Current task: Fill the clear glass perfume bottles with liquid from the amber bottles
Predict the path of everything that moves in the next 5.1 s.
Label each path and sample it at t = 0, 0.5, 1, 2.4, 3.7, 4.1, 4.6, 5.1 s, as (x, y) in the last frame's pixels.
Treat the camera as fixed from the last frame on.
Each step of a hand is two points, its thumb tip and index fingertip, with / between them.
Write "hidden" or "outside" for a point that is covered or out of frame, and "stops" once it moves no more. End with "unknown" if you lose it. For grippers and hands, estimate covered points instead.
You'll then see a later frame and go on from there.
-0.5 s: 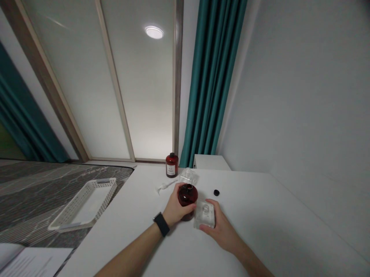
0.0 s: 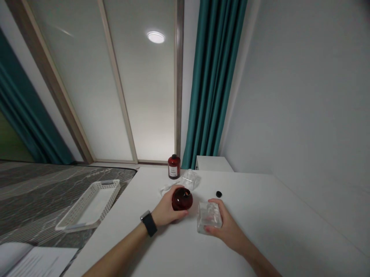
uncapped amber bottle: (182, 201) (172, 201) (176, 205) (176, 206) (176, 207) stops
square clear glass perfume bottle: (209, 218) (197, 202) (199, 206) (199, 212) (201, 211) (201, 210) (201, 209) (204, 208)
left hand: (186, 213)/(185, 189) (177, 213)/(175, 188) (183, 224)/(179, 191) (181, 218)/(180, 193) (184, 224)/(180, 195) stops
right hand: (205, 228)/(208, 204) (193, 209)/(197, 185) (195, 215)/(200, 189) (194, 222)/(203, 189) (197, 220)/(201, 191) (197, 220)/(200, 190) (197, 218)/(200, 197) (200, 219)/(199, 198)

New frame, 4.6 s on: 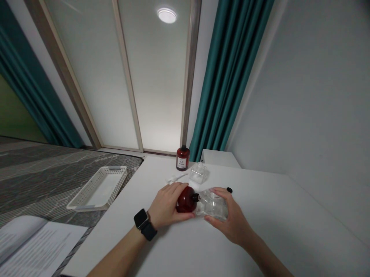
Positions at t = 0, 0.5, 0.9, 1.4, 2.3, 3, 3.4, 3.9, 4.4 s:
square clear glass perfume bottle: (213, 205) (217, 205) (219, 204) (219, 203) stops
right hand: (208, 213)/(212, 193) (212, 215)/(213, 194) (214, 214)/(214, 192) (215, 214)/(213, 191) (214, 213)/(212, 190) stops

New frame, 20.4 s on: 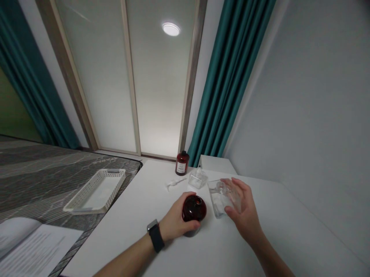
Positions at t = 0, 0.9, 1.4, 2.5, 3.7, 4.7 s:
square clear glass perfume bottle: (224, 198) (222, 204) (223, 195) (201, 179) (197, 182) (197, 182)
left hand: (201, 227)/(196, 195) (212, 178)/(216, 172) (209, 172)/(214, 181) (192, 174)/(193, 163) (190, 190)/(187, 167) (188, 192)/(188, 169)
right hand: (225, 204)/(230, 180) (215, 211)/(239, 183) (224, 205)/(234, 177) (206, 181)/(206, 170) (202, 193)/(205, 177) (202, 193)/(205, 176)

